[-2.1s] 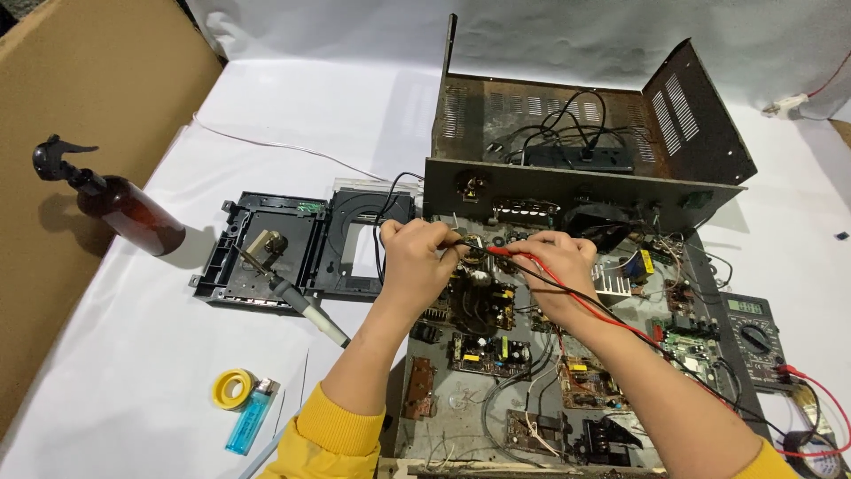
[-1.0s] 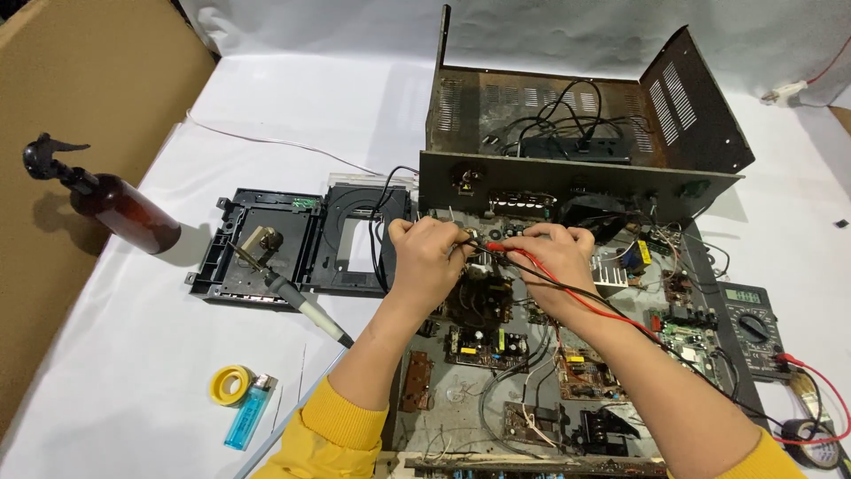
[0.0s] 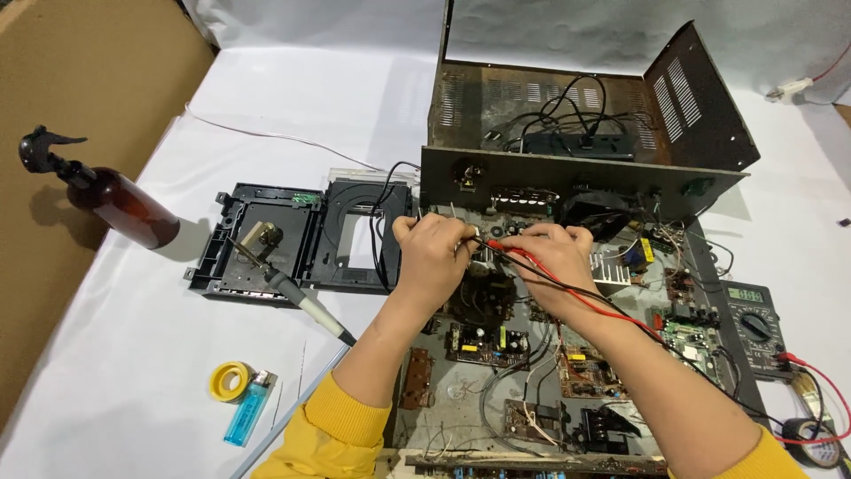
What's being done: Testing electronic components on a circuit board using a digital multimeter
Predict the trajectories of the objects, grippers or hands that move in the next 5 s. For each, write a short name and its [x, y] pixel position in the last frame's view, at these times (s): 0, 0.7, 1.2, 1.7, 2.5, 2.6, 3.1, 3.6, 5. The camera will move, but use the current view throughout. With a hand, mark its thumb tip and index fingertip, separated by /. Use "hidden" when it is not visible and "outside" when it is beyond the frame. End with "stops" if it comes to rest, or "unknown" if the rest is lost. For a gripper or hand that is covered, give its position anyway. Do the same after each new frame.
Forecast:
red multimeter probe: [496, 245] [480, 244] [479, 243] [483, 244] [470, 244] [470, 244] [471, 244] [471, 244] [503, 203]
black multimeter probe: [468, 239] [449, 230] [451, 232] [453, 234] [440, 227] [439, 227] [438, 228] [440, 228] [451, 194]
left hand: [470, 238]/[470, 232] [452, 230]/[451, 225] [456, 234]/[454, 228] [458, 234]/[456, 228] [442, 229]/[440, 224] [442, 229]/[440, 223] [443, 230]/[441, 223] [445, 230]/[444, 224] [455, 189]/[455, 187]
right hand: [512, 249]/[507, 242] [498, 249]/[505, 254] [499, 247]/[500, 252] [508, 245]/[501, 246] [490, 267]/[480, 256] [492, 268]/[481, 257] [491, 265]/[482, 255] [490, 264]/[481, 253] [526, 222]/[512, 206]

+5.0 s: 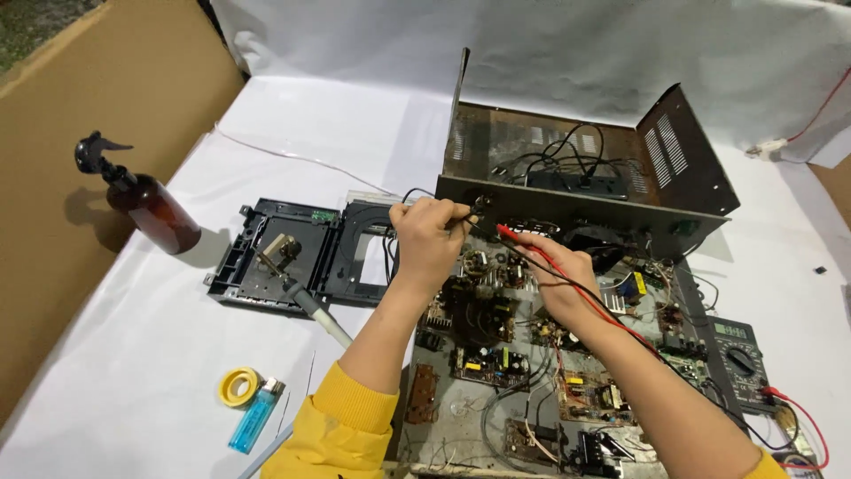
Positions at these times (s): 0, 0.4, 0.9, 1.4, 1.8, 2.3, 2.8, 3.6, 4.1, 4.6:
red multimeter probe: [507, 232] [506, 206] [501, 208] [499, 208] [500, 210] [496, 211] [493, 209] [490, 216] stops
black multimeter probe: [460, 220] [463, 211] [460, 213] [456, 214] [455, 214] [451, 213] [446, 213] [439, 216] stops
left hand: [464, 216]/[465, 213] [464, 215]/[463, 211] [462, 214]/[459, 212] [461, 214]/[458, 212] [461, 214]/[458, 211] [456, 213]/[452, 212] [452, 213]/[446, 212] stops
right hand: [528, 249]/[515, 234] [528, 224]/[515, 210] [523, 226]/[512, 212] [521, 228]/[510, 212] [520, 230]/[509, 213] [518, 231]/[506, 215] [512, 233]/[502, 216] [512, 233]/[500, 219] [504, 246]/[496, 224] [504, 246]/[497, 227]

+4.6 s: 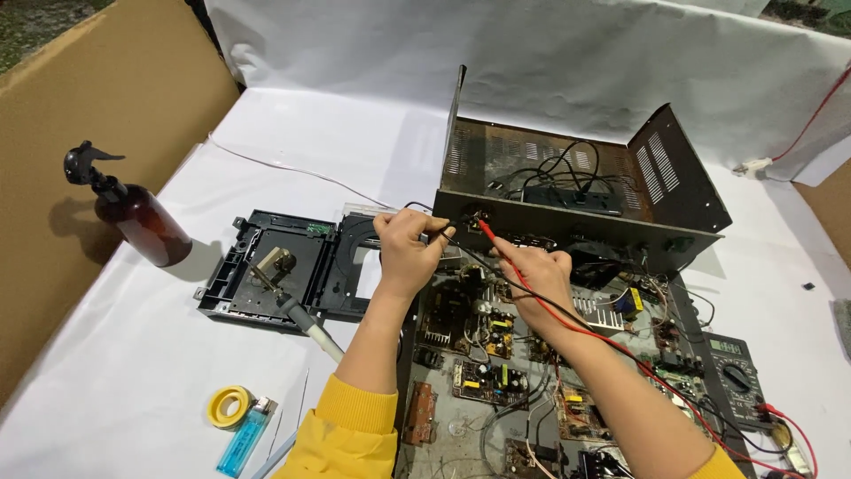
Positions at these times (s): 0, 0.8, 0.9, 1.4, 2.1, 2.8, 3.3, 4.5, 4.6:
right hand: [506, 261]/[498, 241] [506, 257]/[502, 247] [511, 258]/[504, 245] [508, 260]/[501, 246] [488, 255]/[498, 254] [519, 257]/[510, 246] [513, 259]/[506, 247] [504, 261]/[501, 250] [505, 266]/[503, 259]

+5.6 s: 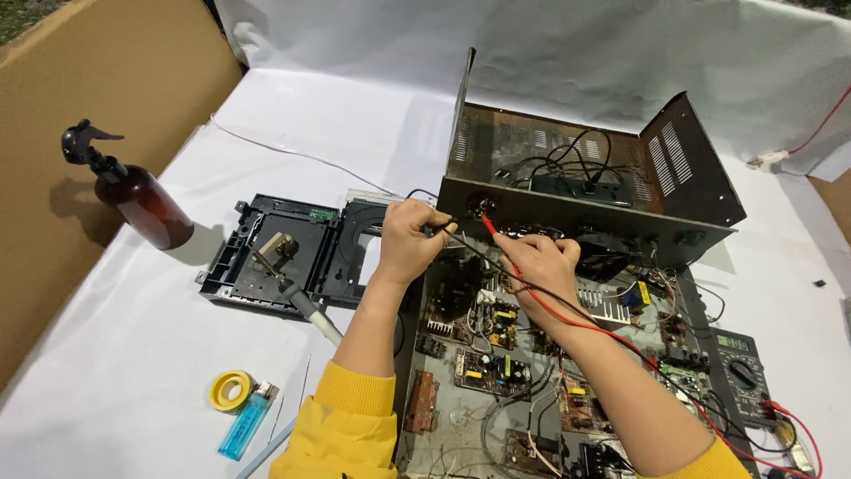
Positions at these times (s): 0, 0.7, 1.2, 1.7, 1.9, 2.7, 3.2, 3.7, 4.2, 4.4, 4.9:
red multimeter probe: [489, 226] [489, 263] [476, 279] [465, 281] [466, 284] [464, 285] [467, 285] [483, 286] stops
black multimeter probe: [439, 228] [423, 257] [423, 284] [425, 285] [423, 286] [427, 288] [426, 288] [429, 289] [436, 294] [436, 294] [428, 289]
left hand: [453, 225]/[446, 223] [430, 259]/[430, 255] [425, 287]/[428, 281] [427, 286]/[429, 281] [428, 286]/[430, 280] [434, 286]/[435, 282] [434, 286]/[434, 281] [441, 286]/[439, 282] [445, 289]/[447, 285] [446, 290]/[447, 284] [437, 284]/[436, 280]
right hand: [498, 247]/[507, 246] [502, 257]/[501, 255] [487, 277]/[487, 272] [481, 283]/[474, 279] [480, 284]/[476, 279] [477, 283]/[473, 281] [478, 281]/[474, 280] [486, 277]/[488, 279] stops

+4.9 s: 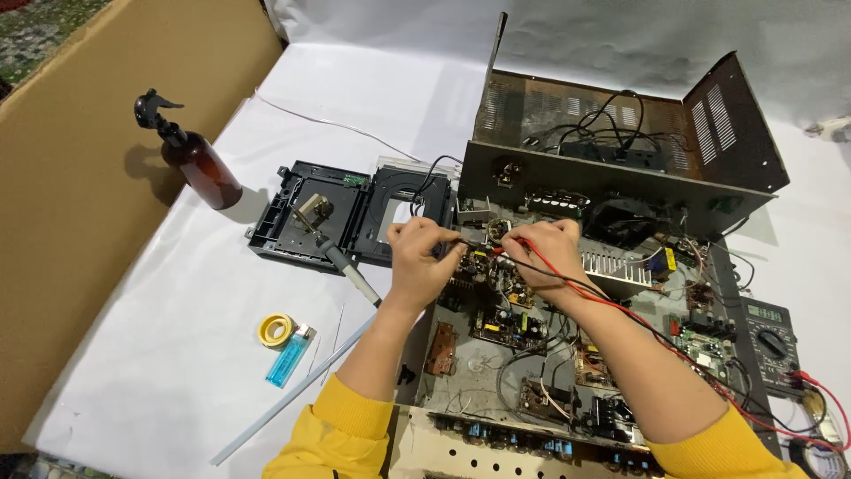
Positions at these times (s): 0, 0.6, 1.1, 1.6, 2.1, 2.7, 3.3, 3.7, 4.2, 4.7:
red multimeter probe: [501, 249] [494, 257] [493, 257] [491, 245] [494, 244] [497, 244] [484, 253] stops
right hand: [504, 239]/[505, 243] [498, 255]/[496, 254] [497, 255]/[496, 252] [503, 237]/[499, 239] [504, 234]/[497, 237] [509, 230]/[502, 234] [498, 244]/[491, 246] stops

